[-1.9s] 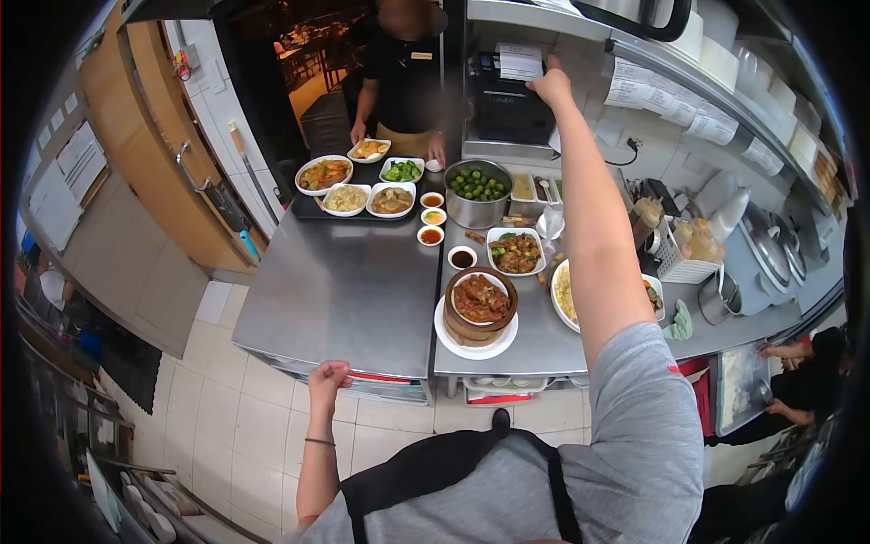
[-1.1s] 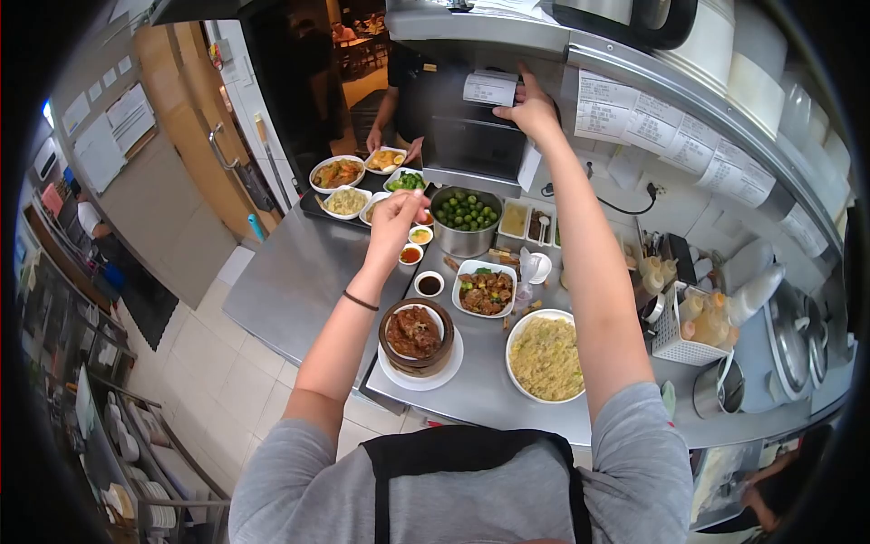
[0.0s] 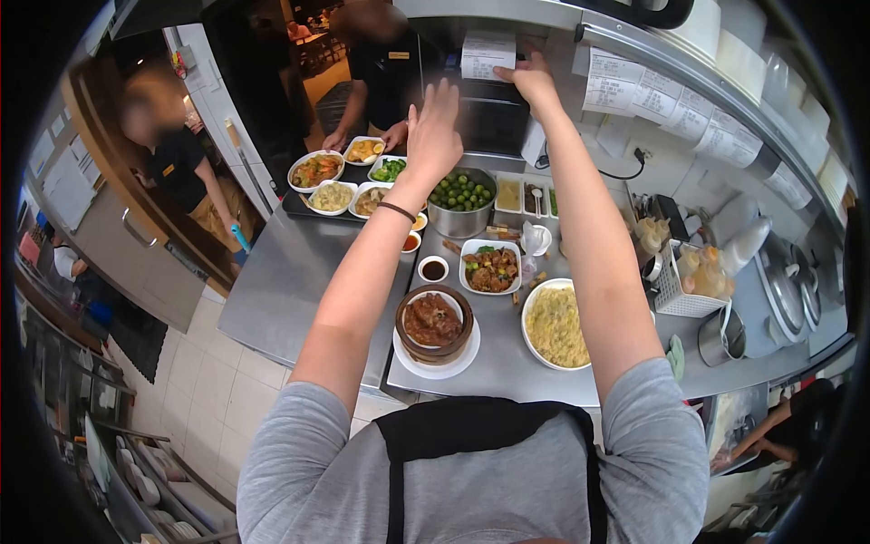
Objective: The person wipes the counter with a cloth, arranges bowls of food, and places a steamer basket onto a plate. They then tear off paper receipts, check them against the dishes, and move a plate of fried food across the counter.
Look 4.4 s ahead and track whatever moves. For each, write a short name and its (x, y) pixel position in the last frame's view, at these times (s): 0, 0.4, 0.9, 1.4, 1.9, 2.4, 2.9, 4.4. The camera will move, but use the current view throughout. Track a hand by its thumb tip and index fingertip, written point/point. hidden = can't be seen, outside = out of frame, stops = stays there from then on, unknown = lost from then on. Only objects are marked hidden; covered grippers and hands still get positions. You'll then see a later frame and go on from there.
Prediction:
white paper receipt: (488, 58) (486, 90) (556, 177) (780, 196) (806, 214) (816, 217) stops
white paper receipt: hidden hidden (525, 93) (624, 177) (639, 317) (691, 301) (701, 321) (728, 138)
white paper receipt: hidden hidden hidden hidden hidden hidden (678, 251) (611, 331)
left hand: (447, 128)/(454, 87) (439, 104)/(458, 112) (529, 95)/(542, 92) (672, 204)/(659, 173) (652, 321)/(648, 304) (690, 313)/(687, 297) (684, 242)/(679, 233) (610, 330)/(606, 322)
right hand: (496, 69)/(533, 44) (508, 87)/(530, 57) (584, 180)/(594, 134) (776, 210)/(782, 196) (807, 213)/(810, 202) (716, 315)/(723, 285) (709, 323)/(717, 292) (789, 195)/(776, 189)

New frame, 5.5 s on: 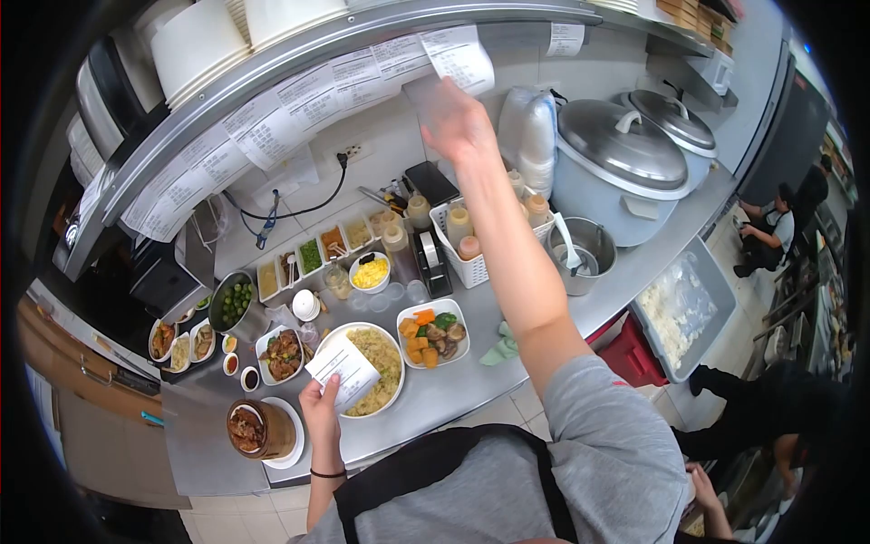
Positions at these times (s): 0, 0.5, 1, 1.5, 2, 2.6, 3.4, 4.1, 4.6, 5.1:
white paper receipt: (565, 39) (555, 56) (501, 48) (498, 52) (498, 52) (498, 52) hidden hidden hidden hidden
white paper receipt: hidden hidden hidden (328, 352) (343, 324) (578, 48) hidden hidden hidden hidden
white paper receipt: (343, 371) (343, 371) (328, 328) (299, 329) (298, 323) (290, 367) (202, 521) hidden hidden hidden
left hand: (336, 373)/(337, 364) (332, 372)/(335, 363) (301, 332)/(311, 322) (270, 335)/(286, 319) (266, 334)/(280, 316) (266, 372)/(275, 355) (190, 529)/(189, 513) unknown
right hand: (449, 75)/(442, 77) (551, 70)/(545, 73) (503, 66)/(484, 70) (334, 352)/(328, 312) (352, 314)/(350, 307) (590, 69)/(589, 55) (231, 458)/(240, 462) unknown

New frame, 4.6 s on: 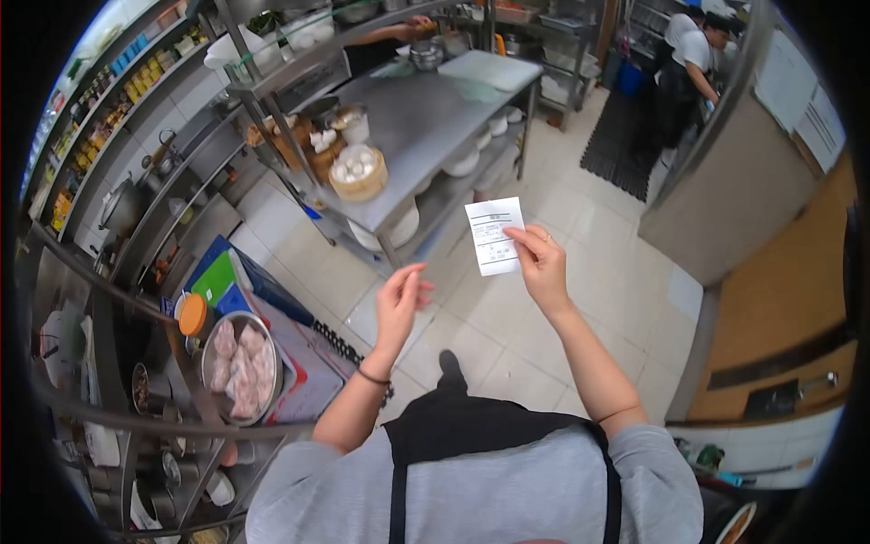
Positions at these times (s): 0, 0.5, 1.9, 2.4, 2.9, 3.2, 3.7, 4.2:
white paper receipt: (496, 235) (468, 21) hidden hidden hidden hidden hidden hidden
left hand: (414, 269)/(424, 261) (346, 147)/(348, 144) (529, 351)/(517, 362) (550, 534)/(541, 541) outside outside (533, 328)/(537, 322) (442, 152)/(432, 144)
right hand: (524, 238)/(512, 225) (487, 19)/(477, 13) (455, 297)/(453, 306) (463, 513)/(464, 524) outside outside (578, 402)/(579, 394) (480, 194)/(476, 192)

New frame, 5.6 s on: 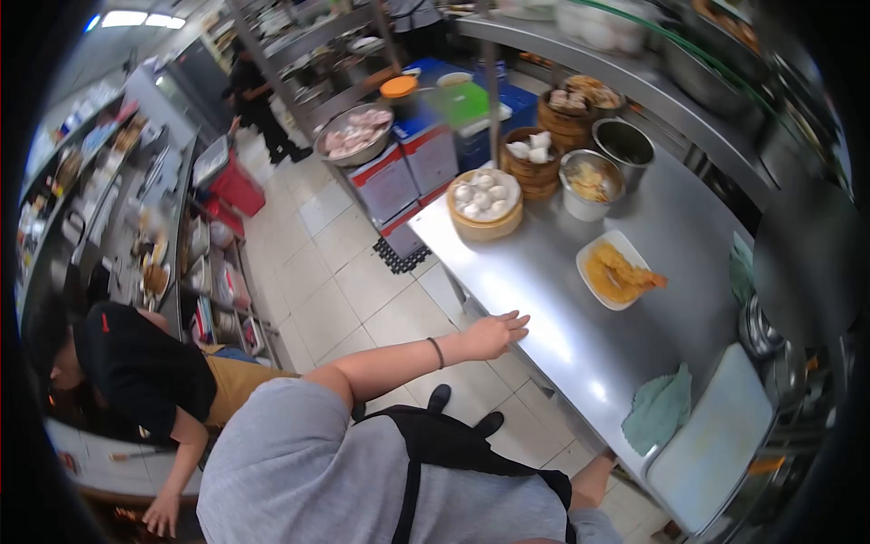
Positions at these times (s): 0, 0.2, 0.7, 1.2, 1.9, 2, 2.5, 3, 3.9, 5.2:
white round plate: hidden hidden hidden hidden hidden hidden hidden (258, 231) (163, 321) (164, 321)
left hand: (503, 343)/(527, 325) (444, 354)/(454, 338) (343, 406)/(341, 402) (371, 392)/(368, 385) (362, 390)/(360, 383) (351, 390)/(350, 385) (272, 399)/(273, 400) (209, 308)/(209, 307) (150, 312)/(149, 316) (158, 270)/(147, 288)

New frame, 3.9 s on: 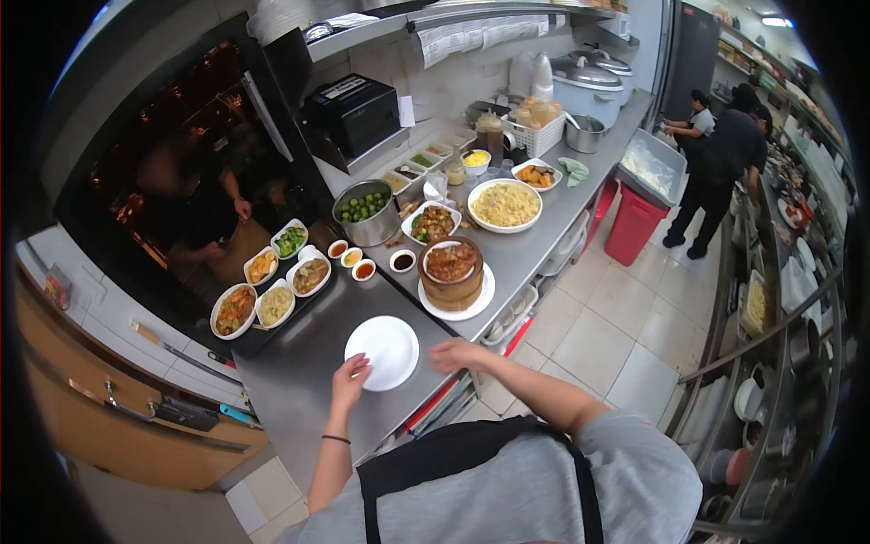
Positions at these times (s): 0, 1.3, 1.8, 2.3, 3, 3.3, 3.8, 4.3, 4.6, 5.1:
small bamboo steamer basket with meat dish: (450, 267) (450, 265) (447, 263) (446, 263) (368, 349) stops
green cloth: (572, 170) (572, 170) (572, 170) (572, 170) (572, 170) (572, 170) (572, 170) (566, 173) (553, 243) (573, 186)
left hand: (370, 365)/(364, 351) (472, 300)/(422, 280) (470, 298)/(419, 281) (460, 292)/(410, 275) (388, 365)/(347, 357) (395, 371)/(358, 358) (391, 386)/(359, 396) (439, 378)/(423, 387) (453, 372)/(444, 378) (461, 376)/(454, 381)
right hand: (435, 352)/(431, 350) (466, 252)/(448, 249) (464, 249)/(448, 250) (466, 237)/(449, 236) (381, 315)/(376, 322) (385, 313)/(375, 312) (515, 160)/(511, 157) (571, 176)/(569, 177) (569, 232)/(559, 229) (572, 195)/(571, 193)

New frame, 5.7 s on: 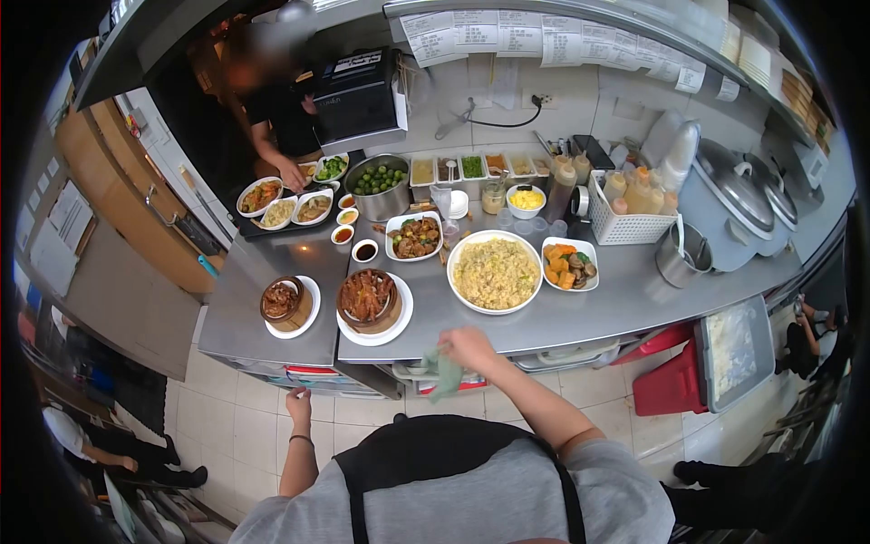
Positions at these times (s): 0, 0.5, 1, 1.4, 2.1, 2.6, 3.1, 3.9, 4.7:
green cloth: (443, 371) (428, 284) (471, 385) (642, 280) (636, 286) stops
left hand: (309, 387)/(305, 385) (312, 415)/(308, 414) (322, 432)/(316, 432) (335, 404)/(329, 403) (346, 384)/(339, 378) (335, 398)/(331, 396) (322, 411)/(318, 408) (318, 412)/(313, 407) (341, 427)/(335, 424)
right hand: (446, 347)/(443, 341) (429, 299)/(426, 294) (474, 369)/(468, 360) (643, 287)/(647, 270) (572, 361)/(573, 353) (479, 356)/(475, 350) (449, 357)/(451, 346) (434, 362)/(443, 349) (487, 344)/(486, 338)

